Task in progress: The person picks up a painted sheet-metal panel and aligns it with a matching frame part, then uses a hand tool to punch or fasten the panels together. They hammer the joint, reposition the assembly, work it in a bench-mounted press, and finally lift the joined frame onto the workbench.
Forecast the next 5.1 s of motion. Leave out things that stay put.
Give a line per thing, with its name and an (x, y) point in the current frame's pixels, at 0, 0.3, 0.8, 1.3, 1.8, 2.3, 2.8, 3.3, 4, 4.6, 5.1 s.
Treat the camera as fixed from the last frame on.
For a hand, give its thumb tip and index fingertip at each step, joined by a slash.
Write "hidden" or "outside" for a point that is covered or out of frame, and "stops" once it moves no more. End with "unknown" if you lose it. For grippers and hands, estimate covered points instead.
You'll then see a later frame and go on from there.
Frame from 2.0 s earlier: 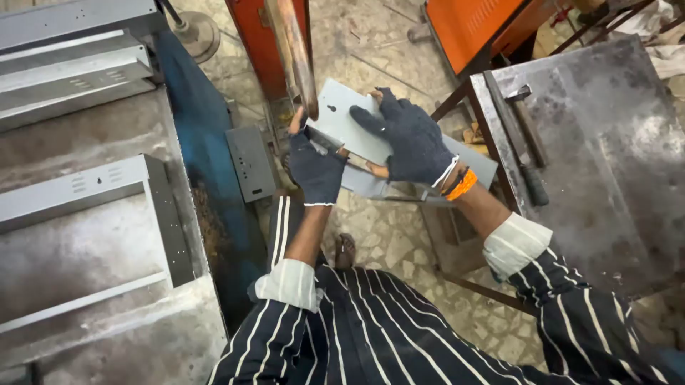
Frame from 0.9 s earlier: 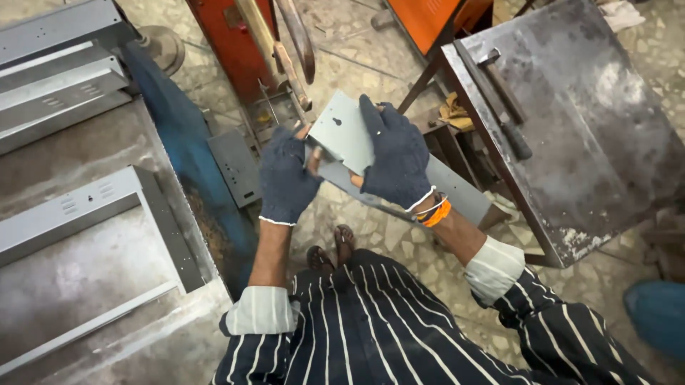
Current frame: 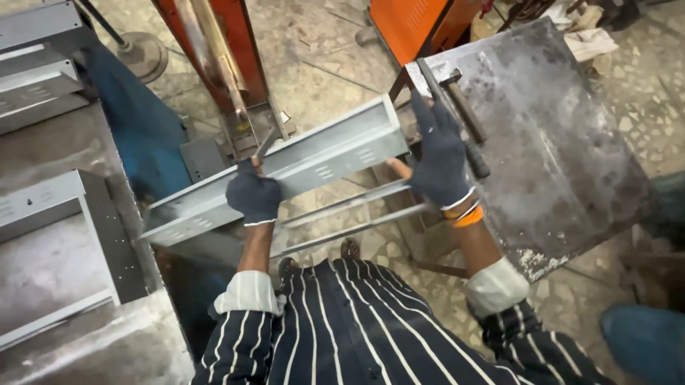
grey sheet-metal frame with end panels: (289, 187) (253, 193) (296, 188) (259, 195) (270, 197) (244, 236) (197, 204) (174, 161) (181, 172) (179, 172) (173, 176)
small flat metal strip: (265, 145) (307, 139) (296, 153) (314, 168) (261, 171) (217, 174) (161, 136) (139, 85) (174, 133) (247, 91) (231, 88)
left hand: (255, 163)/(255, 165) (303, 166)/(297, 154) (284, 181)/(282, 163) (319, 189)/(306, 172) (146, 179)/(150, 184) (202, 184)/(217, 192) (138, 146)/(159, 160) (112, 89)/(136, 112) (146, 135)/(155, 147) (167, 129)/(147, 103) (161, 127)/(151, 99)
right hand: (388, 157)/(418, 94) (313, 190)/(310, 167) (334, 186)/(340, 173) (304, 195)/(306, 186) (308, 188)/(329, 187) (301, 185)/(290, 169) (241, 152)/(244, 118) (208, 139)/(221, 72) (223, 150)/(239, 129) (254, 98)/(248, 88) (245, 99)/(237, 85)

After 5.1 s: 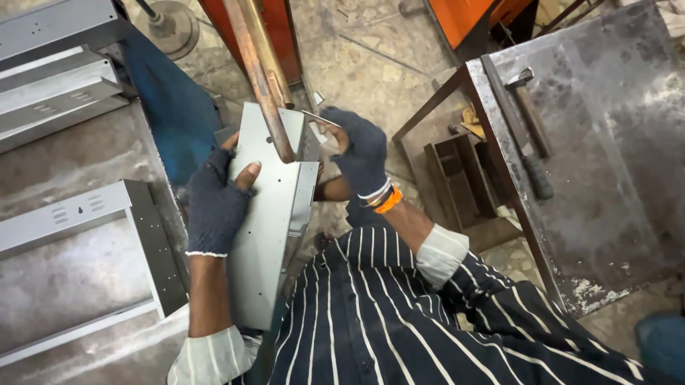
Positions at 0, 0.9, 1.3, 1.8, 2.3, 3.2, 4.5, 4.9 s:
grey sheet-metal frame with end panels: (265, 214) (270, 219) (269, 220) (266, 230) (270, 235) (266, 237) (277, 221) (288, 213)
small flat metal strip: (320, 119) (301, 116) (306, 115) (311, 130) (312, 135) hidden (314, 119) (427, 119)
left hand: (255, 166)/(243, 134) (263, 170)/(250, 139) (262, 168)/(252, 137) (257, 180)/(246, 151) (258, 186)/(247, 155) (259, 186)/(245, 158) (265, 167)/(251, 141) (274, 160)/(256, 134)
right hand: (333, 129)/(327, 116) (310, 120)/(296, 111) (311, 119)/(301, 108) (310, 134)/(300, 120) (311, 139)/(303, 126) (287, 185)/(303, 131) (313, 127)/(304, 108) (434, 125)/(434, 123)

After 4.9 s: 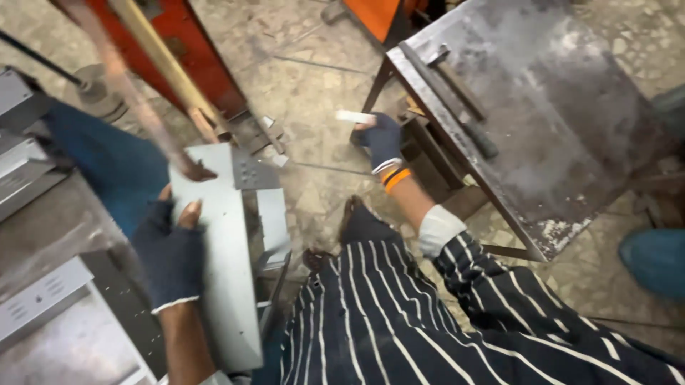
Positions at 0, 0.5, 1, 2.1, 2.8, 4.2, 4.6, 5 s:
grey sheet-metal frame with end panels: (230, 251) (237, 222) (228, 253) (220, 263) (222, 263) (219, 255) (214, 247) (211, 239)
wooden-handled hammer: (458, 84) (458, 84) (443, 86) (276, 179) (258, 196) (275, 216) (258, 212) (254, 162)
small flat metal strip: (355, 117) (420, 99) hidden hidden hidden hidden hidden hidden
left hand: (198, 205)/(174, 185) (189, 214)/(169, 212) (181, 226)/(158, 223) (183, 212)/(159, 190) (184, 211)/(163, 189) (185, 199)/(168, 180) (180, 192)/(168, 178) (171, 179)/(169, 168)
right hand: (364, 120)/(363, 119) (435, 103)/(428, 105) (438, 104)/(449, 93) (275, 171)/(272, 197) (265, 181)/(268, 208) (289, 199)/(274, 220) (268, 195)/(262, 213) (254, 171)/(255, 133)

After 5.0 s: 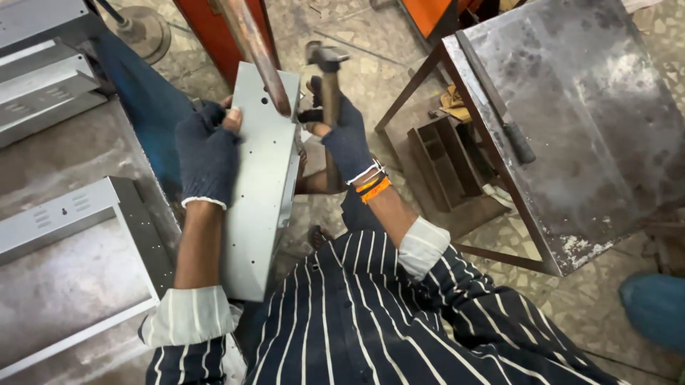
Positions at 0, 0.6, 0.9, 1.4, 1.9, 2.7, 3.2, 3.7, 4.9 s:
grey sheet-metal frame with end panels: (260, 182) (257, 185) (232, 188) (239, 196) (285, 213) (428, 222) (446, 161) (662, 142) outside
wooden-handled hammer: (331, 107) (332, 115) (328, 140) (331, 145) (455, 114) (532, 76) (525, 84) stops
left hand: (237, 113)/(234, 102) (241, 109)/(237, 111) (227, 122)/(217, 127) (238, 128)/(225, 137) (269, 145)/(260, 164) (422, 163)/(401, 188) (463, 99)/(440, 108) (471, 125)/(466, 113) (435, 144)/(431, 136)
right hand: (312, 124)/(320, 86) (320, 138)/(320, 98) (318, 164)/(317, 128) (327, 150)/(319, 134) (437, 116)/(440, 113) (498, 112)/(506, 88) (473, 202)/(492, 187) (627, 115)/(661, 114) (530, 38)/(538, 26)

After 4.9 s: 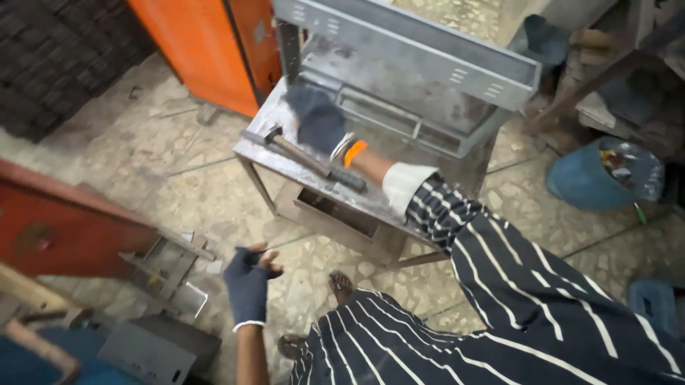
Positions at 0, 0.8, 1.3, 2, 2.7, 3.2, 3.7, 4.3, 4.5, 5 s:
grey sheet-metal frame with end panels: hidden outside outside outside (249, 352) (220, 336) (185, 328) (181, 330) (186, 327) (193, 331)
small flat metal strip: hidden hidden hidden hidden hidden hidden (301, 156) (283, 148) (198, 221) (203, 347)
left hand: (271, 253)/(267, 245) outside outside (254, 323)/(236, 322) (264, 371)/(250, 359) (234, 357)/(213, 350) (214, 336)/(196, 331) (203, 341)/(146, 375) (206, 341)/(201, 323) (199, 352)/(220, 328)
right hand: (284, 123)/(283, 111) (189, 361)/(172, 360) (202, 364)/(192, 362) (236, 308)/(219, 304) (208, 358)/(201, 358) (181, 299)/(190, 316) (314, 177)/(315, 162) (290, 168)/(293, 164) (224, 217)/(227, 218) (186, 311)/(168, 280)

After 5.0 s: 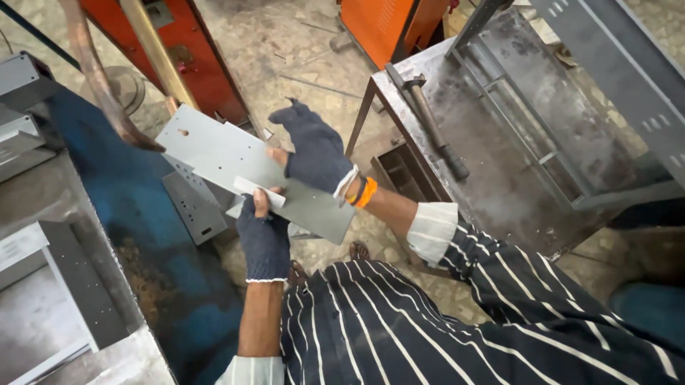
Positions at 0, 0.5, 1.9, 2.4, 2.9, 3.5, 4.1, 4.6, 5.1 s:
grey sheet-metal frame with end panels: (257, 176) (256, 180) (247, 179) (246, 176) (243, 179) (241, 178) (253, 183) (258, 189) (258, 186)
small flat metal strip: (259, 192) (199, 204) hidden hidden hidden hidden (157, 159) hidden hidden
left hand: (254, 194)/(275, 191) (196, 205)/(211, 195) (158, 146)/(161, 126) (158, 142)/(163, 126) (181, 146)/(169, 130) (154, 150)/(157, 133) (167, 150)/(165, 144) (216, 170)/(171, 157) (195, 160)/(172, 153)
right hand: (272, 150)/(275, 116) (236, 214)/(236, 129) (231, 193)/(202, 129) (229, 189)/(201, 125) (228, 189)/(201, 128) (227, 192)/(196, 130) (234, 200)/(199, 136) (244, 203)/(210, 142) (238, 203)/(205, 141)

